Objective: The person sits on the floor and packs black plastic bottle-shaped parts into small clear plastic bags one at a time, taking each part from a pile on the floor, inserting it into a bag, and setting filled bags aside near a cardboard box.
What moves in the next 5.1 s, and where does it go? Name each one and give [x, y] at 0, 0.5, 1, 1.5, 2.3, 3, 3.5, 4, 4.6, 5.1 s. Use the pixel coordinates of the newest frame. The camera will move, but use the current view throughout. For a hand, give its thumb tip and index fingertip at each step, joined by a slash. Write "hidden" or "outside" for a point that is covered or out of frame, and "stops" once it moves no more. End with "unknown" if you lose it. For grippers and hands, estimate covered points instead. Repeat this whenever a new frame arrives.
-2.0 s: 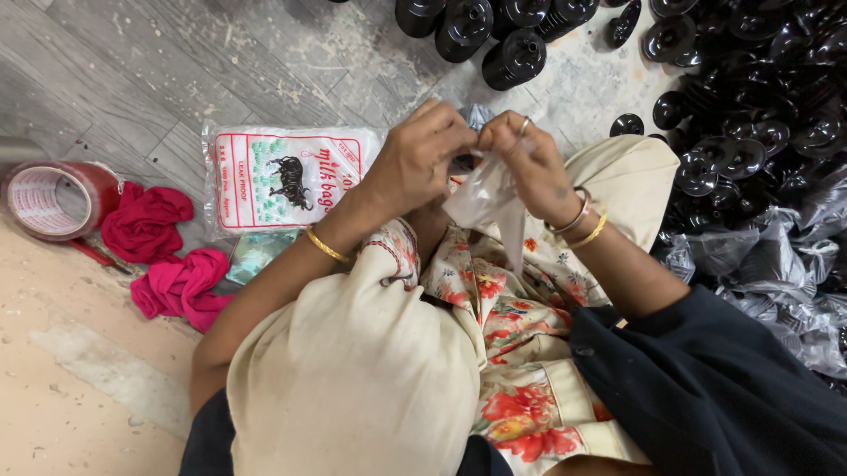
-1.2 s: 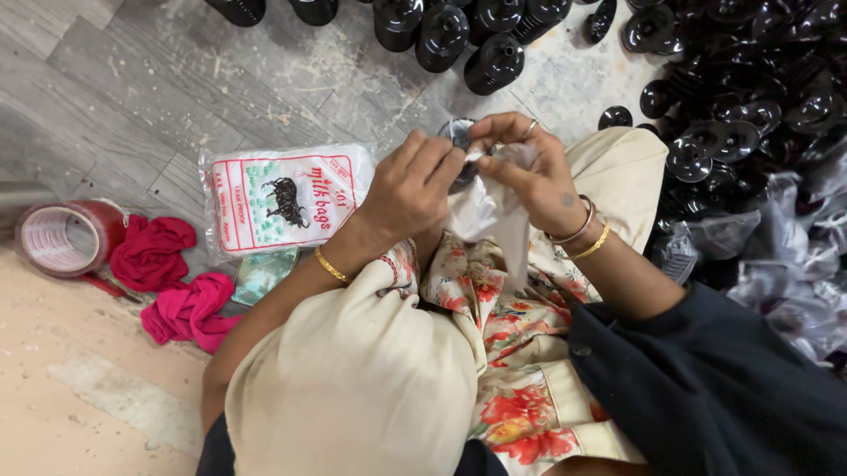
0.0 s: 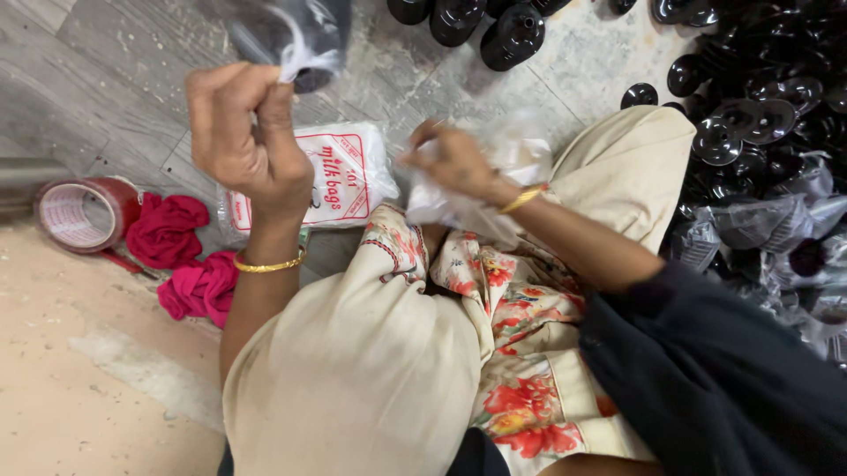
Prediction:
stack of black parts in a clear bag: [291, 37] [257, 77] [273, 111] [335, 119] [471, 129] [473, 115] [485, 112] [495, 118] [479, 132] [492, 108]
printed packet of milk bags: [318, 177] [375, 163] hidden hidden hidden hidden hidden hidden hidden hidden
empty clear plastic bag: [479, 178] [433, 229] hidden hidden [528, 193] [508, 220] [626, 101] [595, 122] [516, 200] [532, 178]
left hand: [288, 82]/[284, 80] [219, 116]/[213, 115] [214, 134]/[203, 127] [277, 111]/[271, 111] [452, 161]/[464, 125] [461, 158]/[477, 132] [465, 161]/[486, 141] [477, 150]/[487, 134] [470, 163]/[482, 139] [473, 169]/[484, 150]
right hand: [402, 156]/[417, 144] [401, 201]/[400, 199] unknown

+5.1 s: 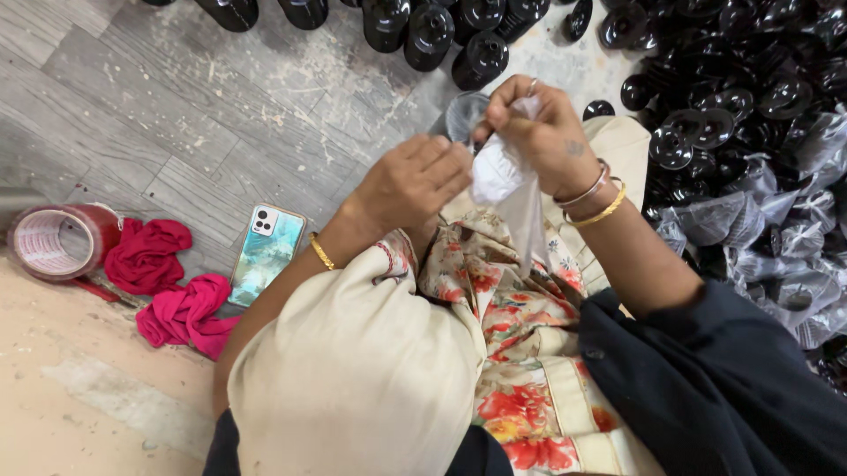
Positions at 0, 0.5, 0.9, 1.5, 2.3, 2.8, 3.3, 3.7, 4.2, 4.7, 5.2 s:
stack of black parts in a clear bag: [466, 119] [455, 114] [456, 123] [433, 116] [463, 121] [456, 120] [438, 134] [410, 136] [414, 135] [414, 125] [417, 119]
empty clear plastic bag: [508, 182] [531, 137] [505, 198] [524, 118] [597, 97] [589, 96] [541, 111] [469, 128] [481, 118] [489, 124] [498, 119]
left hand: [452, 177]/[462, 157] [459, 139]/[459, 131] [448, 167]/[467, 138] [450, 154]/[455, 138] [446, 166]/[459, 145] [466, 164]/[461, 150] [427, 120]/[424, 113] [395, 142]/[396, 139] [396, 149]/[395, 143] [384, 144]/[384, 139] [391, 139]/[390, 138]
right hand: [488, 113]/[491, 115] [474, 137]/[476, 134] [480, 150]/[494, 101] [472, 144]/[471, 132] [477, 141]/[484, 136] [484, 135]/[488, 126] [445, 120]/[447, 113] [421, 148]/[402, 141] [440, 153]/[421, 142] [406, 169]/[407, 142] [426, 152]/[414, 136]

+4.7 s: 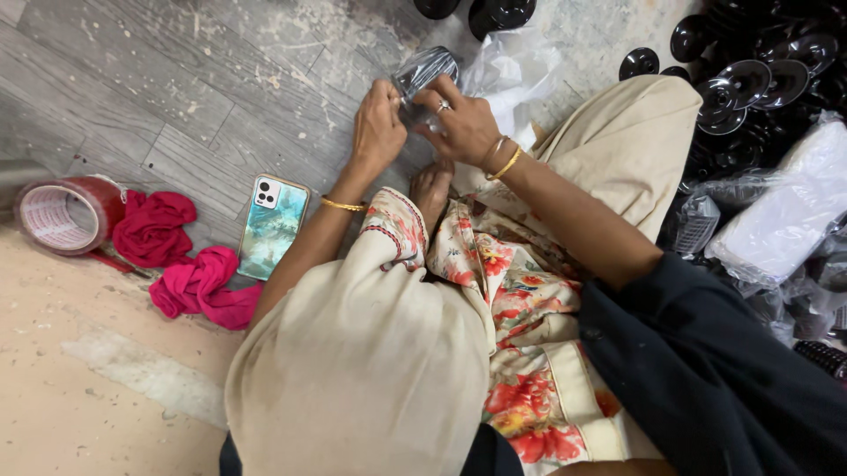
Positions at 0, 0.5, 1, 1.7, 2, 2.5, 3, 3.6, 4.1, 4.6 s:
stack of black parts in a clear bag: [426, 79] [430, 73] [424, 79] [443, 51] [448, 45] [446, 54] [453, 44] [442, 44] hidden hidden
empty clear plastic bag: [511, 79] [522, 72] [519, 68] [524, 67] [525, 65] [537, 68] [533, 68] [531, 64] [463, 126] [496, 148]
stack of black plastic parts: [435, 7] [435, 7] [435, 7] [435, 7] [435, 7] [435, 7] [435, 7] [435, 7] [435, 7] [418, 38]
left hand: [395, 101]/[394, 94] [401, 95]/[401, 94] [405, 93]/[405, 89] [421, 76]/[419, 54] [431, 56]/[433, 39] [408, 37]/[404, 28] [440, 70]/[444, 56] [413, 52]/[411, 39] outside unknown
right hand: [417, 131]/[418, 101] [439, 111]/[425, 94] [432, 104]/[426, 84] [460, 73]/[461, 61] [456, 71]/[458, 59] [473, 70]/[475, 57] [468, 70]/[471, 58] [462, 81]/[468, 70] [486, 73]/[485, 73] [497, 75]/[507, 77]

